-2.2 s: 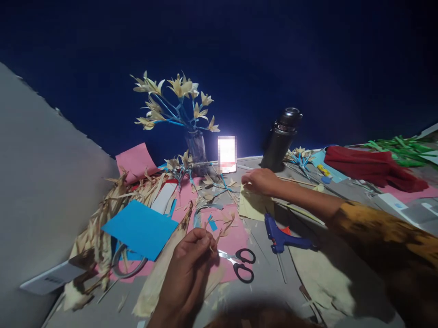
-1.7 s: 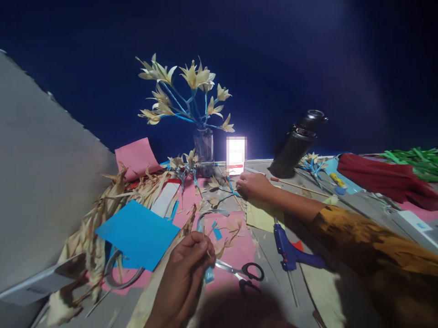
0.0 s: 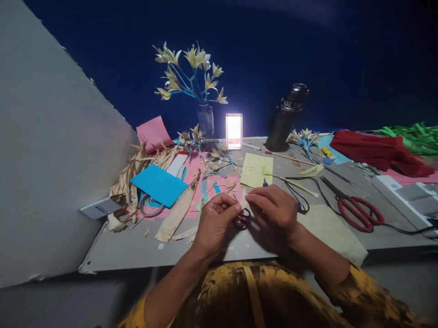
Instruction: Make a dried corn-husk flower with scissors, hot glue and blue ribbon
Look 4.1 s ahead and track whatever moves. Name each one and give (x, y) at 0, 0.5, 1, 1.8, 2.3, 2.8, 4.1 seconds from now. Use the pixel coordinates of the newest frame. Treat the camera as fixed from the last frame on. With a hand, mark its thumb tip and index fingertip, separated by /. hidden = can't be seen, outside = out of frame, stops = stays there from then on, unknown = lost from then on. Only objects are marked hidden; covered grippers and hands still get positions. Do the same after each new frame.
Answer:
small corn-husk flower: (242, 203) (242, 203) (184, 203) (173, 202) (195, 201) (203, 210) (207, 215)
left hand: (246, 204)/(236, 207) (247, 206)/(237, 208) (184, 207)/(177, 211) (172, 207)/(168, 212) (196, 205)/(191, 209) (203, 212)/(200, 213) (207, 215)/(201, 219)
right hand: (252, 202)/(246, 201) (245, 202)/(247, 210) (210, 199)/(214, 205) (179, 198)/(184, 199) (200, 199)/(202, 202) (205, 204)/(207, 203) (220, 214)/(207, 215)

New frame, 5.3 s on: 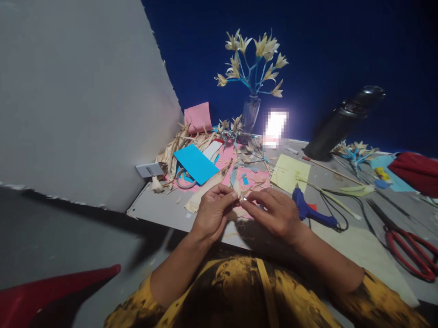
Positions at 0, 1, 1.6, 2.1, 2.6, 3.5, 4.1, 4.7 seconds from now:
small corn-husk flower: (239, 192) (241, 191) (235, 188) (241, 196) (243, 193) (244, 194) (250, 197) (250, 197)
left hand: (241, 194)/(232, 196) (244, 194)/(237, 196) (240, 192)/(231, 193) (244, 199)/(234, 200) (243, 196)/(235, 198) (245, 199)/(236, 198) (252, 203)/(242, 203) (250, 201)/(241, 201)
right hand: (249, 206)/(240, 206) (247, 206)/(248, 210) (251, 207)/(257, 212) (250, 205)/(256, 208) (246, 197)/(249, 200) (261, 186)/(255, 195) (253, 197)/(258, 205) (253, 199)/(255, 205)

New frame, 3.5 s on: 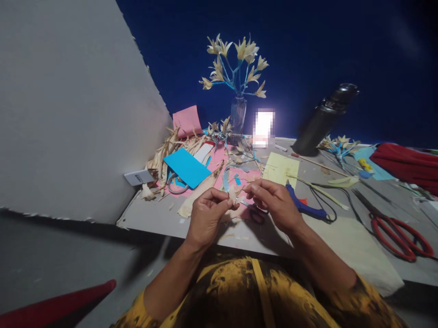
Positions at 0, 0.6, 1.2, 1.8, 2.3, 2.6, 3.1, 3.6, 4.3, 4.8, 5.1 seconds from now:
small corn-husk flower: (234, 195) (240, 198) (241, 197) (244, 195) (244, 195) (245, 193) (242, 194) (242, 193) (239, 194) (250, 193) (258, 194)
left hand: (236, 200)/(227, 200) (243, 204)/(234, 204) (241, 202)/(232, 202) (243, 201)/(235, 202) (246, 202)/(241, 203) (246, 201)/(241, 202) (245, 201)/(240, 203) (237, 197)/(233, 201) (240, 198)/(235, 204) (252, 200)/(245, 204) (260, 198)/(252, 201)
right hand: (250, 186)/(245, 195) (243, 197)/(249, 205) (242, 199)/(246, 205) (244, 199)/(251, 208) (242, 199)/(248, 208) (243, 199)/(248, 208) (241, 197)/(246, 205) (240, 195)/(248, 205) (243, 194)/(245, 200) (254, 195)/(256, 202) (269, 202)/(269, 203)

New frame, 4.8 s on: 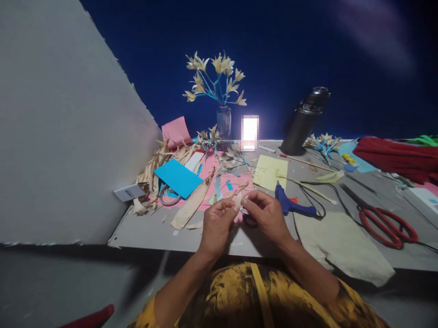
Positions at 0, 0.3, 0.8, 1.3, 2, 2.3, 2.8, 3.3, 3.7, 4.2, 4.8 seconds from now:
blue hot glue gun: (287, 203) (287, 203) (283, 200) (285, 200) (313, 206) (315, 207) (312, 213) (310, 216) (295, 209) (311, 216) (307, 219)
small corn-husk flower: (238, 199) (247, 198) (249, 193) (251, 192) (262, 189) (269, 191) (269, 193) stops
left hand: (240, 205)/(235, 210) (248, 203)/(242, 206) (252, 197)/(247, 200) (253, 194)/(244, 199) (263, 190)/(257, 194) (270, 192)/(264, 197) (269, 194)/(263, 199) (270, 195)/(263, 200) (269, 195)/(259, 200) stops
right hand: (241, 200)/(245, 206) (257, 205)/(257, 207) (300, 211)/(290, 201) (297, 208)/(293, 198) (302, 210)/(299, 201) (305, 212)/(305, 216) (300, 216)/(302, 220) (296, 219)/(305, 222) (300, 205)/(298, 211) (297, 218)/(301, 217) (299, 220)/(300, 222)

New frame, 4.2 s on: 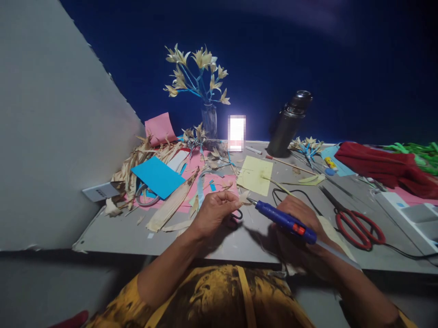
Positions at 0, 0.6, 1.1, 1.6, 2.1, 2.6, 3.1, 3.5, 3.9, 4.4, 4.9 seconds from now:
blue hot glue gun: (285, 221) (282, 224) (264, 206) (253, 194) stops
right hand: (272, 223)/(276, 222) (274, 225)/(276, 227) (275, 215)/(267, 205) (253, 202)/(255, 207) (249, 196)/(254, 206) (254, 198)/(252, 203) (247, 205)/(247, 208) (244, 202)/(248, 209) (247, 203)/(245, 208) (252, 201)/(249, 203) (244, 209)/(243, 210)

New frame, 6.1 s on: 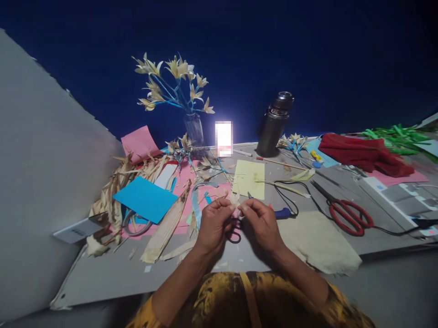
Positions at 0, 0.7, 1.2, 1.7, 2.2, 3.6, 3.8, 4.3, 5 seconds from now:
small corn-husk flower: (235, 200) (222, 198) (204, 195) (199, 190) (202, 191) (208, 216) (208, 220) (210, 223) (221, 227)
corn-husk petal: hidden hidden hidden hidden (234, 164) (216, 220) (217, 225) (224, 224) (228, 228)
left hand: (236, 205)/(229, 207) (225, 203)/(218, 207) (205, 197)/(197, 203) (202, 193)/(194, 200) (203, 190)/(196, 197) (212, 224)/(202, 231) (211, 228)/(203, 234) (217, 229)/(210, 235) (225, 236)/(218, 236)
right hand: (242, 207)/(241, 215) (241, 208)/(235, 212) (280, 166)/(288, 184) (258, 155)/(265, 166) (235, 164)/(234, 162) (231, 229)/(219, 228) (232, 235)/(218, 236) (226, 229)/(232, 232) (228, 232)/(234, 241)

